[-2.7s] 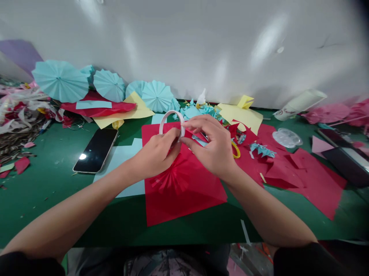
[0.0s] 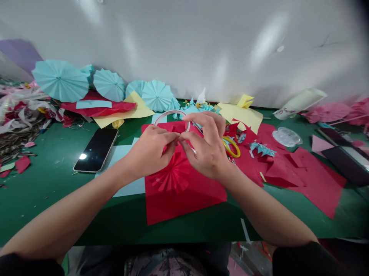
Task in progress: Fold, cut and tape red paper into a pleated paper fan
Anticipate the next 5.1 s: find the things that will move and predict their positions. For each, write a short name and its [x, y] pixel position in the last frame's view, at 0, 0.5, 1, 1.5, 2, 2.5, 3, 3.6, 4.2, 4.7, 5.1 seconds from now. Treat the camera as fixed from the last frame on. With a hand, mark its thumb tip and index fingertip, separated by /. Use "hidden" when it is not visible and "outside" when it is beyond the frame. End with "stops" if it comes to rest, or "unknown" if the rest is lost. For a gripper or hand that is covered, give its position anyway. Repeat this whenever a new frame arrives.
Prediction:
white tape roll: [172, 124] [151, 121] [141, 142] stops
red pleated paper fan: [170, 170] [170, 170] [170, 170] [177, 163] [176, 160] [177, 162] [179, 163] [177, 162] [177, 160] [178, 163] [178, 163]
left hand: [175, 141]/[180, 144] [157, 129]/[154, 138] [163, 144]/[169, 142] [171, 151]/[176, 147] [170, 147]/[173, 145] [171, 151]/[176, 147] [174, 152]/[176, 150] [177, 148]/[174, 151] [174, 146]/[174, 151] [175, 149]/[177, 154] [173, 149]/[179, 154]
right hand: [185, 136]/[179, 142] [183, 141]/[178, 129] [189, 155]/[179, 128] [190, 141]/[181, 122] [184, 144]/[180, 145] [185, 147]/[181, 137] [186, 147]/[181, 137] [190, 143]/[191, 134] [186, 144]/[184, 146] [187, 145]/[185, 150] [187, 144]/[184, 145]

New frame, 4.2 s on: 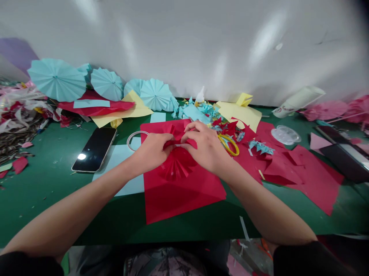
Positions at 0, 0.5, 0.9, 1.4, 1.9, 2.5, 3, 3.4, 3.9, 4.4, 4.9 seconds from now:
left hand: [172, 145]/[173, 149] [174, 147]/[176, 153] [171, 147]/[178, 152] [170, 147]/[176, 151] [172, 143]/[173, 143] [172, 143]/[175, 150] [173, 145]/[177, 151] [171, 143]/[178, 143] [173, 145]/[181, 147] [173, 144]/[179, 147] [173, 143]/[175, 144]
right hand: [184, 142]/[183, 145] [185, 143]/[183, 148] [185, 143]/[182, 144] [186, 145]/[181, 149] [181, 144]/[180, 151] [181, 145]/[181, 155] [182, 146]/[180, 153] stops

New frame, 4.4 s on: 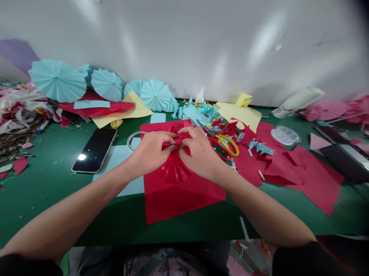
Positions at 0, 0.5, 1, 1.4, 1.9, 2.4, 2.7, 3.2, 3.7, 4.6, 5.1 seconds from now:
left hand: [173, 144]/[179, 148] [173, 144]/[175, 145] [173, 143]/[175, 148] [175, 145]/[175, 151] [173, 143]/[171, 147] [176, 142]/[175, 148] stops

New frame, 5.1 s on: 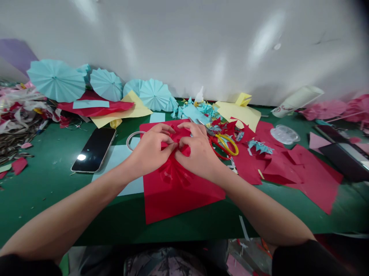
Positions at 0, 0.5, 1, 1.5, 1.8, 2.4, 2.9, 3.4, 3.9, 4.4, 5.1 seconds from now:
white tape roll: [138, 142] [138, 142] [138, 142] [138, 142] [138, 142] [138, 142] [139, 142] [162, 122] [183, 137] [178, 133] [174, 133]
red pleated paper fan: [174, 163] [174, 164] [176, 166] [180, 171] [180, 170] [172, 158] stops
left hand: [176, 144]/[175, 151] [174, 144]/[174, 150] [177, 146]/[177, 153] [180, 151]/[180, 157] [181, 152]/[180, 158] [169, 136]/[170, 143] [144, 153]/[143, 152] [163, 129]/[164, 128] [177, 147]/[188, 143] [178, 148]/[185, 143] [173, 148]/[182, 143]
right hand: [178, 149]/[180, 154] [178, 150]/[180, 153] [182, 153]/[182, 156] [184, 156]/[184, 160] [185, 157]/[186, 162] [202, 142]/[205, 147] [195, 143]/[191, 141] [186, 156]/[181, 144] [187, 157]/[201, 133] [188, 159]/[192, 140] [189, 157]/[191, 152]

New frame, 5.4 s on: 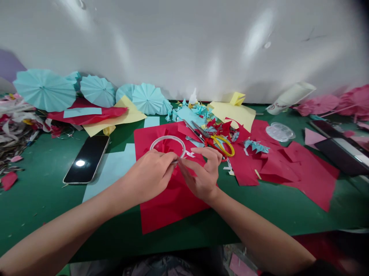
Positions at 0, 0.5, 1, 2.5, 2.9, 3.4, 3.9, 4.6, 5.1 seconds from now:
white tape roll: [168, 151] [168, 149] [131, 124] [133, 143] stops
red pleated paper fan: [165, 166] [165, 166] [165, 166] [167, 172] [168, 173] [168, 173] [168, 176] stops
left hand: [172, 163]/[176, 162] [174, 165]/[176, 168] [144, 132]/[144, 131] [163, 156]/[168, 154] [166, 159]/[172, 159] [167, 160]/[173, 160] [170, 161]/[172, 163] [164, 159]/[172, 163] [164, 161]/[173, 165]
right hand: [182, 161]/[179, 161] [182, 162]/[180, 164] [179, 162]/[180, 151] [180, 162]/[178, 160] [180, 163]/[180, 156] [181, 164]/[181, 155] [179, 163]/[181, 154] [178, 164]/[179, 157] [179, 161]/[178, 158]

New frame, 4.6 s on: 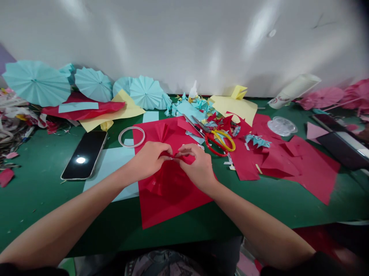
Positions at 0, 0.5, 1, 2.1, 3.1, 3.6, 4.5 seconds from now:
left hand: [164, 154]/[172, 158] [163, 156]/[173, 160] [164, 156]/[172, 161] [170, 154]/[177, 156] [172, 158]/[177, 162] stops
right hand: [178, 159]/[179, 152] [179, 156]/[178, 153] [177, 157]/[175, 159] [178, 156]/[177, 160] [178, 159]/[177, 166] stops

